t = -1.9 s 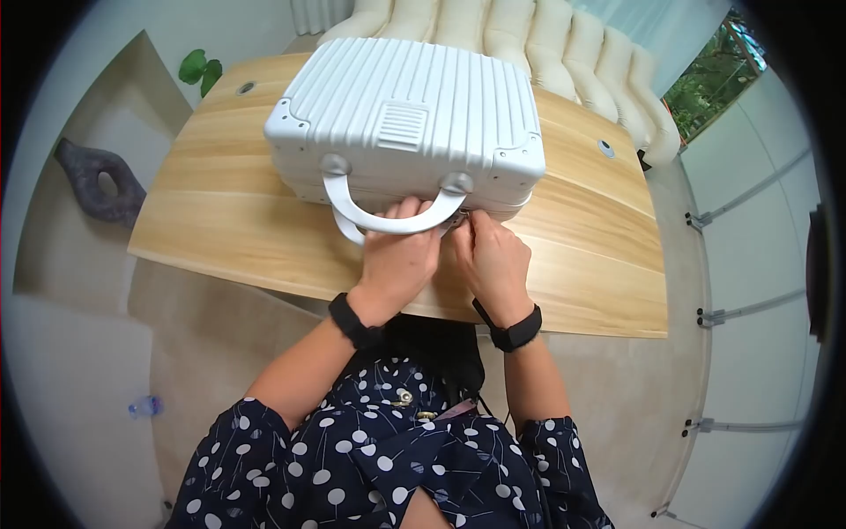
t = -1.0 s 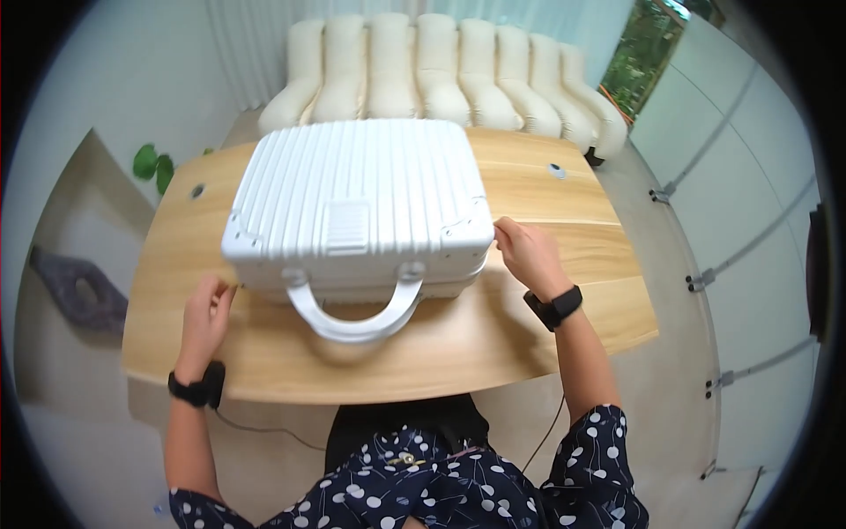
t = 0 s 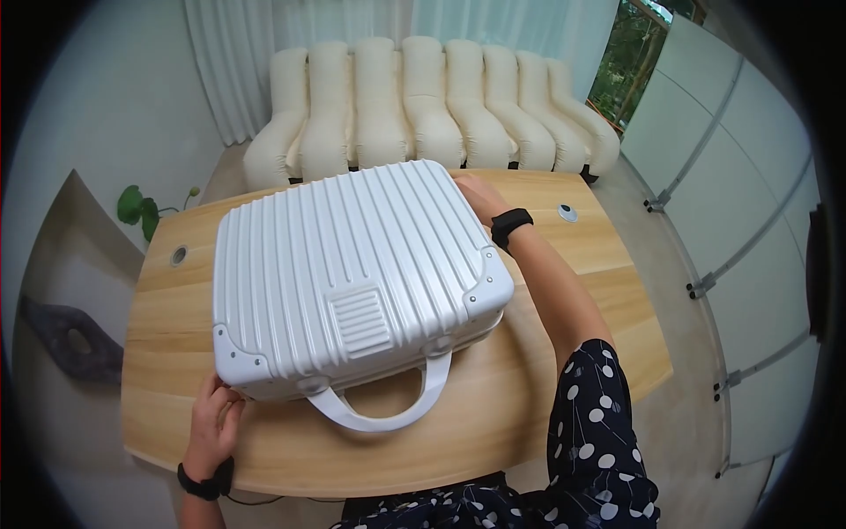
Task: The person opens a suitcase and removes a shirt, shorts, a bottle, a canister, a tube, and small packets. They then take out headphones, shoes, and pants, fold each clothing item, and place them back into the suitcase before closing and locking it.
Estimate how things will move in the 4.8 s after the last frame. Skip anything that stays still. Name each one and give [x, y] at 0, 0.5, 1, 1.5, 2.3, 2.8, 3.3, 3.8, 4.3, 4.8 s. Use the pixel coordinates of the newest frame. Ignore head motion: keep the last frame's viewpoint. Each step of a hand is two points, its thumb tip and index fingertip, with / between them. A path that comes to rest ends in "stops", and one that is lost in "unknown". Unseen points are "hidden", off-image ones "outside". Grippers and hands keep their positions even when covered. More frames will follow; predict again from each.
white ribbed suitcase: [357, 280] [364, 306] [361, 315] [359, 325] [361, 327] [361, 326] [358, 323] [354, 305] [358, 349] [364, 315]
left hand: [236, 403]/[237, 399] [238, 443]/[246, 428] [209, 299]/[213, 286] [257, 238]/[261, 236] [285, 227]/[288, 229] [288, 227]/[291, 229] [277, 220]/[283, 222] [197, 346]/[234, 328] [202, 422]/[177, 297] [234, 330]/[169, 284]
right hand: [444, 193]/[441, 190] [432, 202]/[427, 195] [438, 209]/[435, 205] [453, 223]/[456, 220] [443, 221]/[450, 215] [402, 206]/[396, 203] [409, 196]/[385, 189] [526, 293]/[501, 282] [551, 216]/[502, 217] [570, 197]/[504, 198]

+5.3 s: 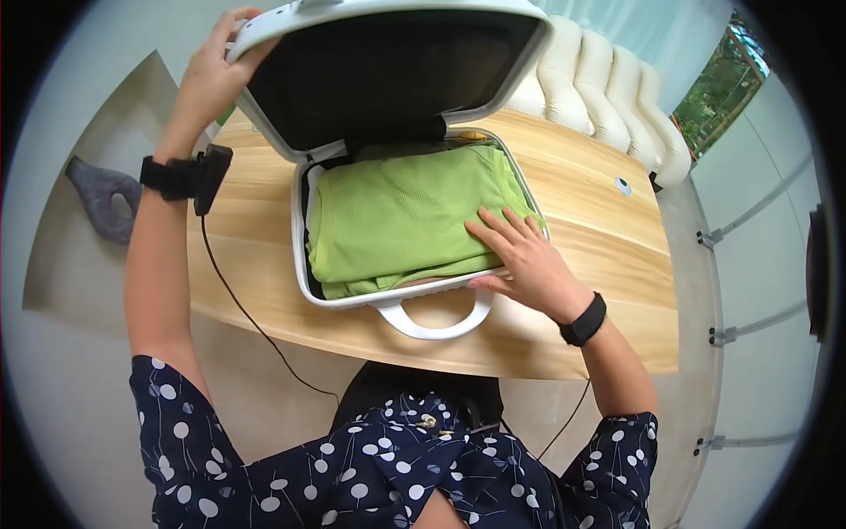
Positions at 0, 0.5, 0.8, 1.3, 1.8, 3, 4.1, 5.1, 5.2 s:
white ribbed suitcase: [403, 165] [341, 225] [348, 236] [364, 240] stops
light green shirt: [412, 214] [412, 214] [433, 261] [440, 263] [453, 240] [471, 260] [642, 150] [685, 231] [702, 235]
left hand: [267, 39]/[264, 14] [161, 167]/[177, 174] [182, 252]/[185, 259] [425, 223]/[388, 225] [425, 219]/[395, 214] [467, 182]/[420, 169] [594, 149]/[557, 50] [681, 105]/[664, 85] [593, 125]/[586, 111]
right hand: [475, 276]/[477, 225] [475, 237]/[479, 209] [471, 224]/[468, 200] [466, 215]/[470, 212] [444, 195]/[442, 186] [515, 150]/[508, 147] [702, 82]/[678, 60] [770, 201]/[768, 174] unknown

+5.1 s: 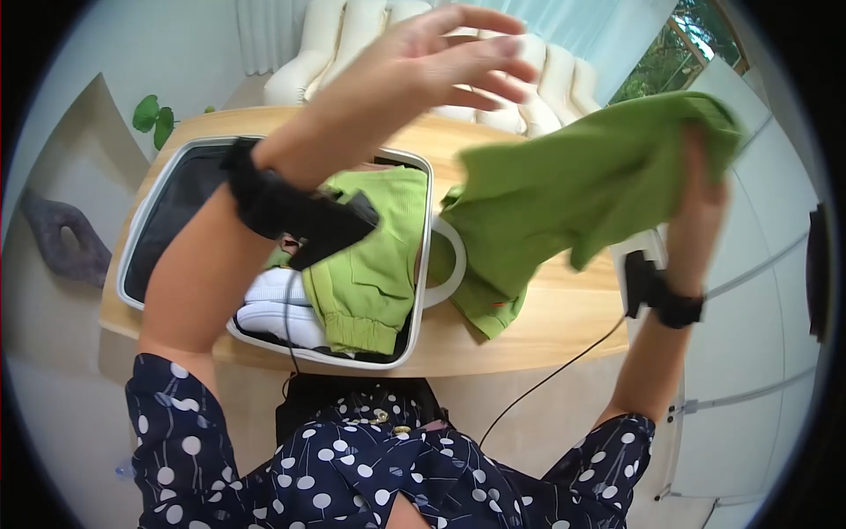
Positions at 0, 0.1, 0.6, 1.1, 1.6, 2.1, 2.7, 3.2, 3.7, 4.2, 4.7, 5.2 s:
light green shirt: [575, 192] [609, 201] [631, 262] [463, 237] stops
light green shorts: [370, 258] [370, 258] [370, 258] [356, 254] [340, 241] [506, 147] [583, 244] [517, 215] stops
brown shorts with straps: hidden hidden hidden hidden hidden [368, 238] [363, 219] [347, 214] [371, 215] [431, 217] [406, 205] [367, 196]
left hand: [517, 52]/[520, 46] [449, 102]/[454, 94] [346, 192]/[351, 180] [338, 174]/[333, 170] [336, 152]/[337, 149] [331, 151]/[334, 155] [324, 156]/[328, 152] [330, 146]/[342, 133] [320, 163]/[327, 154] [353, 236]/[356, 175] [339, 160]/[332, 162] [335, 144]/[351, 155]
right hand: [681, 148]/[677, 123] [766, 182]/[766, 158] [706, 125]/[695, 124] [434, 186]/[433, 175] [356, 337]/[363, 306] [627, 165]/[640, 150] [623, 164]/[617, 166] [362, 205]/[368, 171] [433, 157]/[420, 157] [466, 176]/[444, 176] [498, 176]/[481, 171] [358, 209]/[348, 178]

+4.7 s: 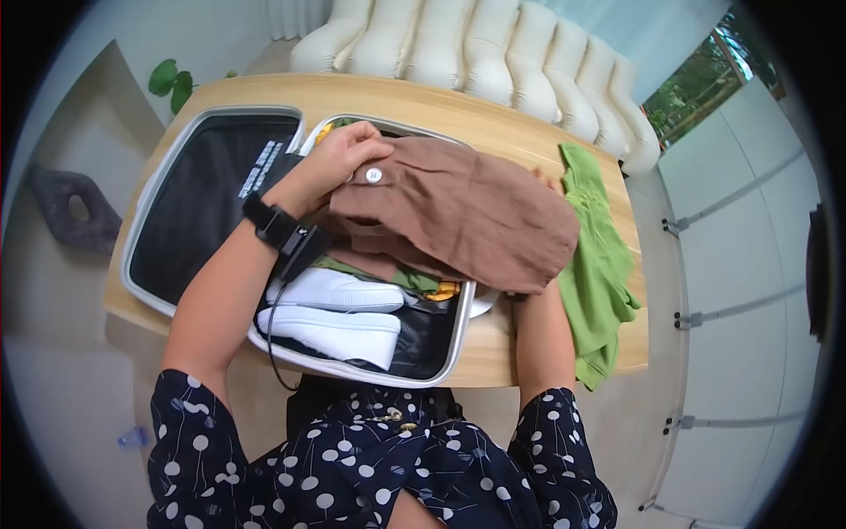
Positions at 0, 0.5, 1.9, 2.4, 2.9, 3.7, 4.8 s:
brown shorts with straps: [463, 212] [430, 208] [540, 248] [540, 248] [540, 248] [540, 248] hidden
brown buttoned shirt: [364, 254] [364, 254] [390, 194] [391, 168] [428, 212] [546, 186] [562, 259]
dark green T-shirt: [397, 274] [397, 274] [397, 274] [397, 274] [397, 274] [397, 274] [351, 231]
left hand: [389, 148]/[381, 149] [389, 132]/[406, 146] [388, 154]/[395, 152] [341, 100]/[374, 97] [400, 267]/[420, 216] [348, 104]/[373, 103] [394, 173]/[395, 166]
right hand: [558, 185]/[541, 177] [413, 217]/[406, 180] [622, 161]/[621, 159] [491, 140]/[484, 133] [495, 237]/[503, 207] [651, 140]/[627, 106] [439, 166]/[428, 121]

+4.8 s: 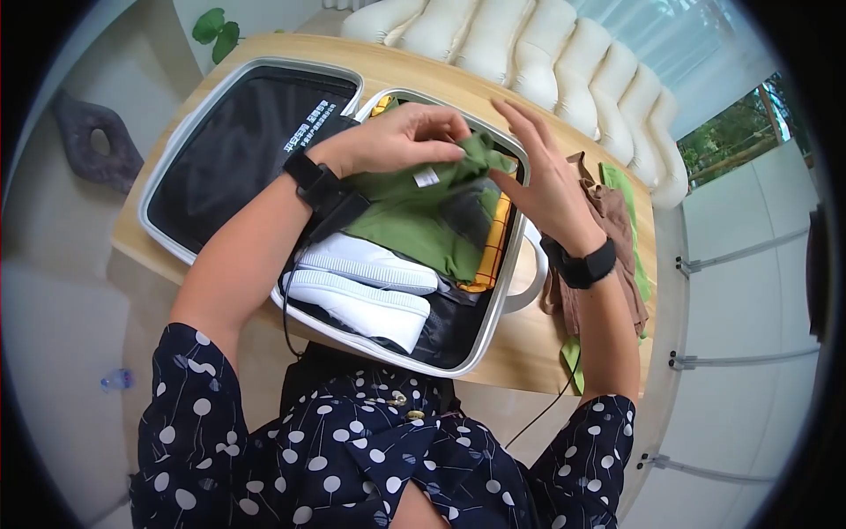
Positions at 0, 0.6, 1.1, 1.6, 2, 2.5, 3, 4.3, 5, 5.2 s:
dark green T-shirt: [423, 205] [560, 175] [722, 339] [697, 325] [724, 432] [591, 290] [583, 201] stops
yellow checked shirt: [492, 245] [492, 245] [492, 245] [492, 245] [492, 245] [492, 245] [435, 206] [666, 226] [670, 300] [614, 283]
left hand: [457, 158]/[458, 151] [460, 202]/[483, 178] [456, 149]/[452, 149] [586, 265]/[614, 191] [659, 433]/[658, 427] [604, 181]/[591, 169] [399, 143]/[383, 134] [476, 163]/[481, 142] [418, 158]/[419, 139] [406, 155]/[407, 137]
right hand: [503, 161]/[502, 115] [774, 208]/[773, 188] unknown

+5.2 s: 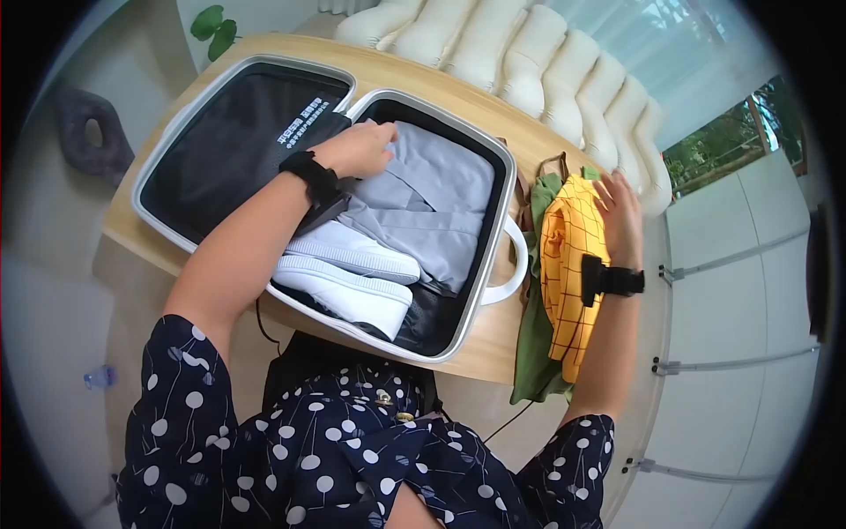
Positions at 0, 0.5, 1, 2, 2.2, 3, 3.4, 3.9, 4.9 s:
grey pants: [423, 201] [432, 199] [444, 193] [588, 222] [640, 253] [580, 283] stops
pair of white shoes: [346, 275] [346, 275] [346, 275] [346, 275] [346, 275] [346, 275] [355, 280] [399, 245] [619, 228]
left hand: [388, 155]/[390, 139] [393, 172]/[391, 141] [450, 222]/[473, 202] [623, 166]/[631, 161] [560, 109]/[571, 97] [353, 295]/[373, 235] [337, 310]/[374, 233] [362, 260]/[412, 206] [579, 228]/[613, 189]
right hand: [619, 180]/[612, 172] [442, 216]/[436, 185] [458, 208]/[461, 185] [610, 209]/[651, 152] [792, 318]/[796, 302] [618, 234]/[632, 209] [521, 253]/[521, 205] [414, 309]/[445, 185] [618, 247]/[657, 221]

